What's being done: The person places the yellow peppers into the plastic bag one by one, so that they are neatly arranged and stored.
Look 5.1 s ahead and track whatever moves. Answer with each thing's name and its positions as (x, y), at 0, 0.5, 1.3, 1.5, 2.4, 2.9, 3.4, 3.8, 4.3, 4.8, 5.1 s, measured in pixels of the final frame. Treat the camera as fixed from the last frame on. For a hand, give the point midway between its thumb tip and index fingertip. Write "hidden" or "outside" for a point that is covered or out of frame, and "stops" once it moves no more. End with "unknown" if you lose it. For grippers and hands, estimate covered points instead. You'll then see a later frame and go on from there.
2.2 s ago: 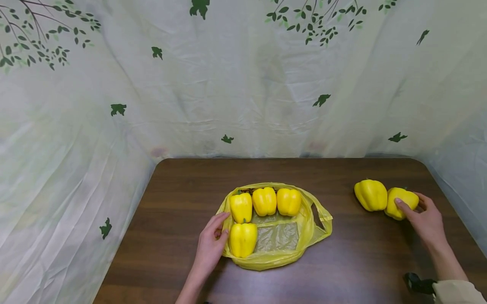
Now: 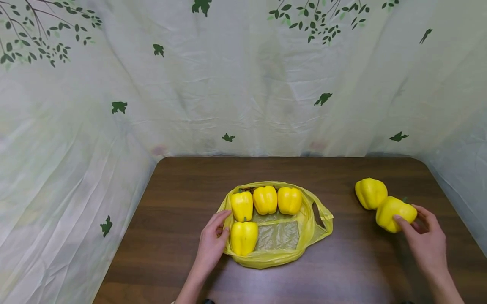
yellow bell pepper: (396, 215) (389, 214) (368, 210) (362, 210) (342, 212) (332, 214) (320, 219) (311, 221) (298, 224) (283, 231) (276, 233)
right hand: (397, 209) (390, 208) (370, 206) (365, 205) (341, 204) (330, 207) (317, 212) (307, 216) (295, 220) (279, 227) (272, 229)

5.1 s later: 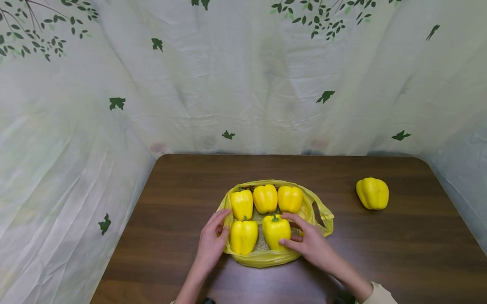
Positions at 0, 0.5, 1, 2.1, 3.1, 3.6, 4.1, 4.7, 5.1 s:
right hand: (272, 229) (266, 226) (264, 226) (291, 227) (330, 216) (346, 212) (361, 205) (375, 192) (376, 186)

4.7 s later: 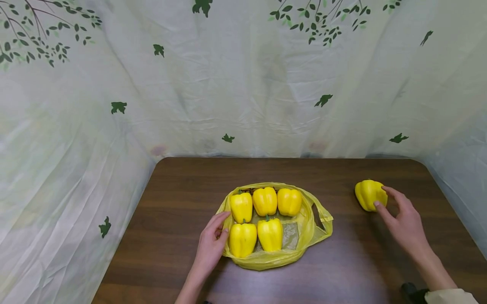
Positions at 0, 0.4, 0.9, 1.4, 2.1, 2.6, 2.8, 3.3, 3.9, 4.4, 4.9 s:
yellow bell pepper: (371, 195) (371, 195) (371, 195) (370, 196) (368, 196) (368, 197) (369, 199) (368, 202) (361, 206) (359, 208) (354, 209)
right hand: (373, 194) (374, 188) (374, 187) (369, 189) (367, 191) (367, 192) (368, 194) (368, 197) (361, 201) (358, 202) (354, 203)

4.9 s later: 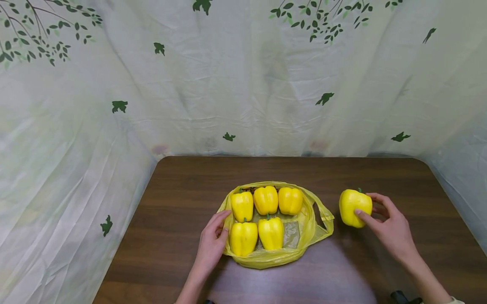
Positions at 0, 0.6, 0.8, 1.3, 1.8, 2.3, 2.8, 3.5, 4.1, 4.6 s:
yellow bell pepper: (355, 208) (349, 209) (346, 209) (337, 212) (328, 216) (320, 218) (309, 220) (299, 225) (296, 229) (295, 230)
right hand: (355, 202) (348, 203) (346, 204) (336, 207) (326, 211) (318, 213) (307, 216) (297, 223) (293, 226) (290, 225)

